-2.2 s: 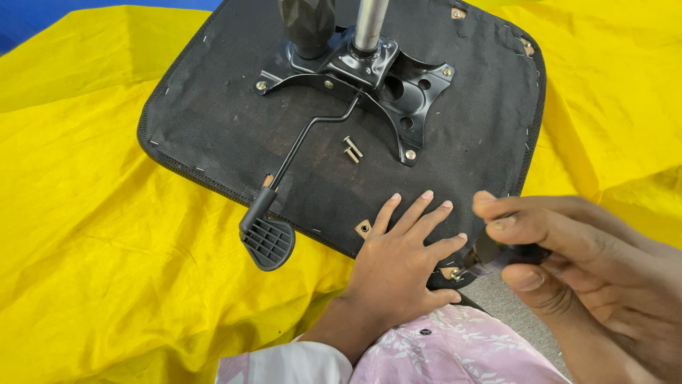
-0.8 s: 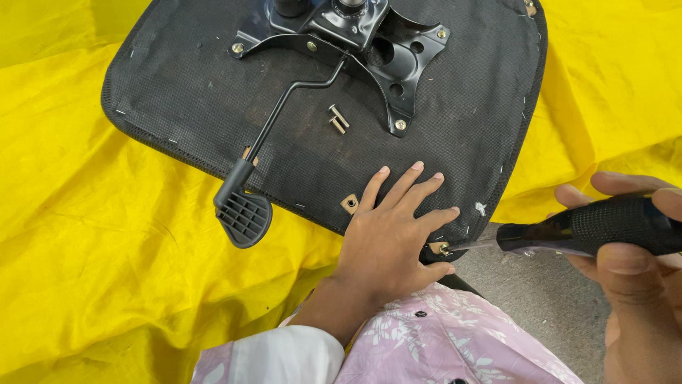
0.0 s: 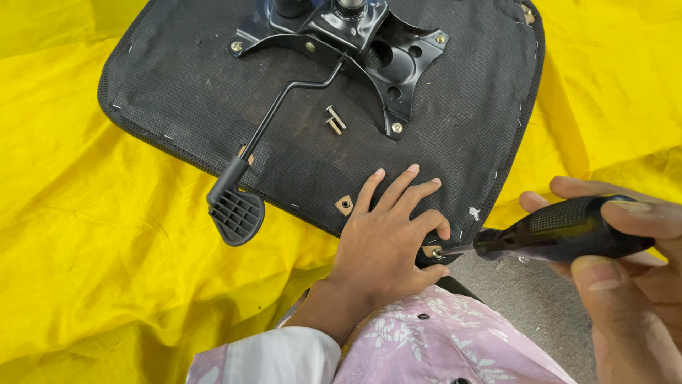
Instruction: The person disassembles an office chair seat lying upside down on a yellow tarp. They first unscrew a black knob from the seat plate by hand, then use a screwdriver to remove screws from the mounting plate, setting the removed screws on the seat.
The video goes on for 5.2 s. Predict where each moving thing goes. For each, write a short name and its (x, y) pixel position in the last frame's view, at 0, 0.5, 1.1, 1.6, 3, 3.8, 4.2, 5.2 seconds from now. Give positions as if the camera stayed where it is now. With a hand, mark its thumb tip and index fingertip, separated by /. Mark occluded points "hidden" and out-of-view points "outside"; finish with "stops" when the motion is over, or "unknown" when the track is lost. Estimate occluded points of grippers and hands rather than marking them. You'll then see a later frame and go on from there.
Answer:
black-handled screwdriver: (549, 235) (537, 237) (501, 232) (492, 220) (505, 237) (524, 232) (543, 213) (491, 266)
silver screw: (437, 255) (441, 254) (445, 253) hidden hidden hidden (503, 254) hidden
left hand: (440, 273)/(438, 240) (445, 274)/(435, 252) (449, 269)/(431, 249) (458, 262)/(432, 230) (458, 259)/(457, 189) (474, 262)/(458, 179) (469, 262)/(452, 195) (452, 272)/(445, 192)
right hand: (584, 272)/(608, 225) (556, 262)/(592, 216) (500, 257)/(517, 205) (474, 254)/(488, 216) (486, 278)/(492, 248) (523, 257)/(510, 217) (533, 266)/(547, 210) (485, 297)/(478, 246)

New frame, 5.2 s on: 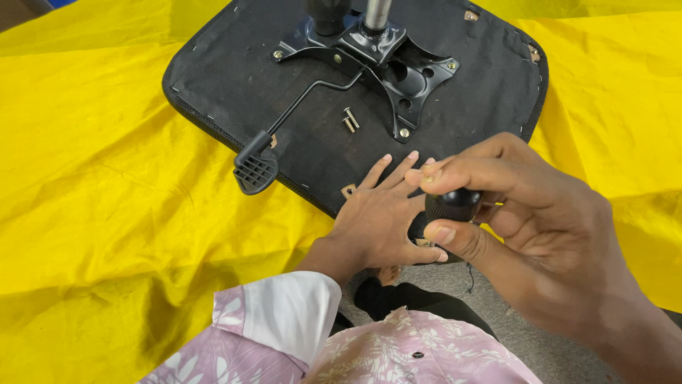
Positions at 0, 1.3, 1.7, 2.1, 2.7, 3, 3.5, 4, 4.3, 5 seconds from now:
black-handled screwdriver: (450, 208) (497, 184) (514, 192) (521, 202) (523, 215) (508, 206) (515, 200) (512, 194) (504, 197) (488, 190)
silver screw: hidden (477, 241) (486, 244) (491, 250) (493, 251) (483, 251) (489, 244) (483, 241) (477, 244) (477, 244)
left hand: (443, 259)/(443, 187) (451, 273)/(440, 178) (446, 276)/(442, 177) (447, 278)/(445, 181) (448, 275)/(441, 184) (448, 273)/(434, 189) (455, 267)/(443, 205) (439, 258)/(437, 215) (433, 259)/(432, 218) (439, 259)/(424, 226)
right hand: (447, 239)/(438, 187) (516, 192)/(482, 148) (513, 220)/(496, 171) (537, 229)/(507, 183) (512, 253)/(504, 196) (503, 235)/(490, 181) (503, 228)/(492, 187) (517, 215)/(504, 169) (501, 223)/(490, 173) (502, 216)/(474, 158)

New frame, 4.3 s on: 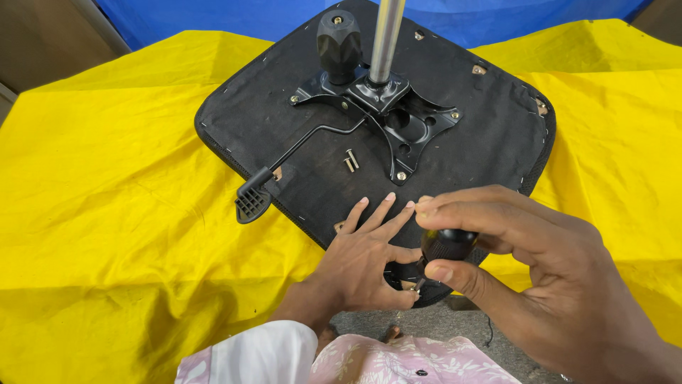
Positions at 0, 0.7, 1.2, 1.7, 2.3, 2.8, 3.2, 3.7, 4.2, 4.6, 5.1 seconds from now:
black-handled screwdriver: (443, 247) (432, 240) (435, 250) (440, 252) (442, 254) (444, 258) (437, 247) (436, 251) (436, 258) stops
left hand: (410, 303)/(417, 261) (416, 303)/(408, 268) (414, 302)/(414, 256) (415, 302)/(422, 249) (412, 302)/(421, 248) (412, 305)/(428, 245) (414, 304)/(422, 251) (414, 304)/(416, 253) (416, 309)/(428, 244) (411, 306)/(417, 266) (410, 308)/(405, 288)
right hand: (441, 273)/(430, 223) (445, 266)/(420, 208) (430, 275)/(421, 238) (427, 277)/(420, 237) (432, 275)/(427, 230) (437, 286)/(431, 240) (447, 269)/(427, 207) (437, 276)/(427, 234) (423, 284)/(418, 243) (441, 286)/(431, 243) (451, 287)/(426, 238)

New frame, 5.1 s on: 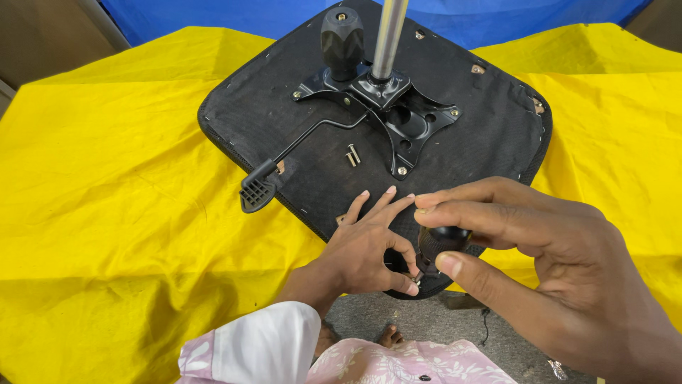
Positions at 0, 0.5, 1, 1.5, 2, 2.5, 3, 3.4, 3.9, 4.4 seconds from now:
black-handled screwdriver: (440, 241) (444, 240) (457, 241) (458, 231) (453, 225) (445, 232) (445, 237) (445, 244) (451, 235) (449, 227)
right hand: (455, 269)/(431, 221) (451, 259)/(444, 231) (455, 263)/(449, 230) (454, 253)/(459, 233) (457, 244)/(444, 204) (449, 257)/(443, 213) (442, 261)/(433, 218) (427, 273)/(434, 232) (440, 262)/(432, 215) (460, 245)/(440, 208)

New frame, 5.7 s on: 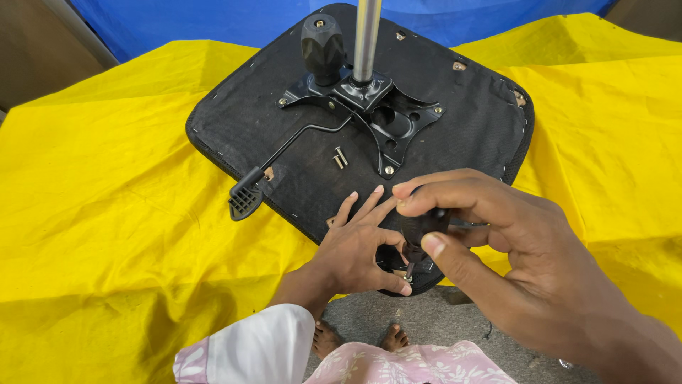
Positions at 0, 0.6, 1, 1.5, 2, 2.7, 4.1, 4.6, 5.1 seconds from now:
black-handled screwdriver: (422, 226) (429, 225) (427, 219) (424, 227) (429, 226) (425, 224) (424, 217) (437, 209) (431, 217)
right hand: (434, 245)/(413, 212) (434, 246)/(418, 210) (435, 244)/(411, 189) (431, 246)/(411, 208) (431, 248)/(417, 218) (430, 247)/(413, 202) (441, 235)/(419, 193) (444, 234)/(441, 177) (440, 244)/(433, 205)

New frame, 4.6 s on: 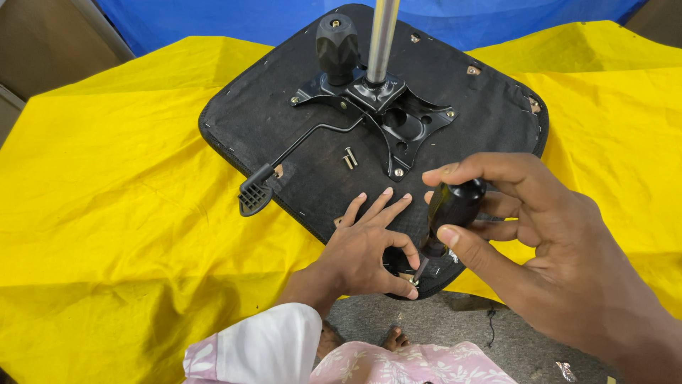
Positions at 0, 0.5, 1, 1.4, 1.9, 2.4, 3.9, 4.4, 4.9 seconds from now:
black-handled screwdriver: (450, 213) (443, 221) (448, 233) (436, 234) (434, 227) (436, 229) (433, 234) (430, 238) (442, 240)
right hand: (455, 239)/(455, 181) (452, 249)/(446, 209) (449, 260)/(439, 210) (446, 266)/(428, 222) (449, 252)/(429, 200) (447, 257)/(436, 216) (447, 257)/(419, 214) (445, 257)/(419, 217) (453, 261)/(432, 211)

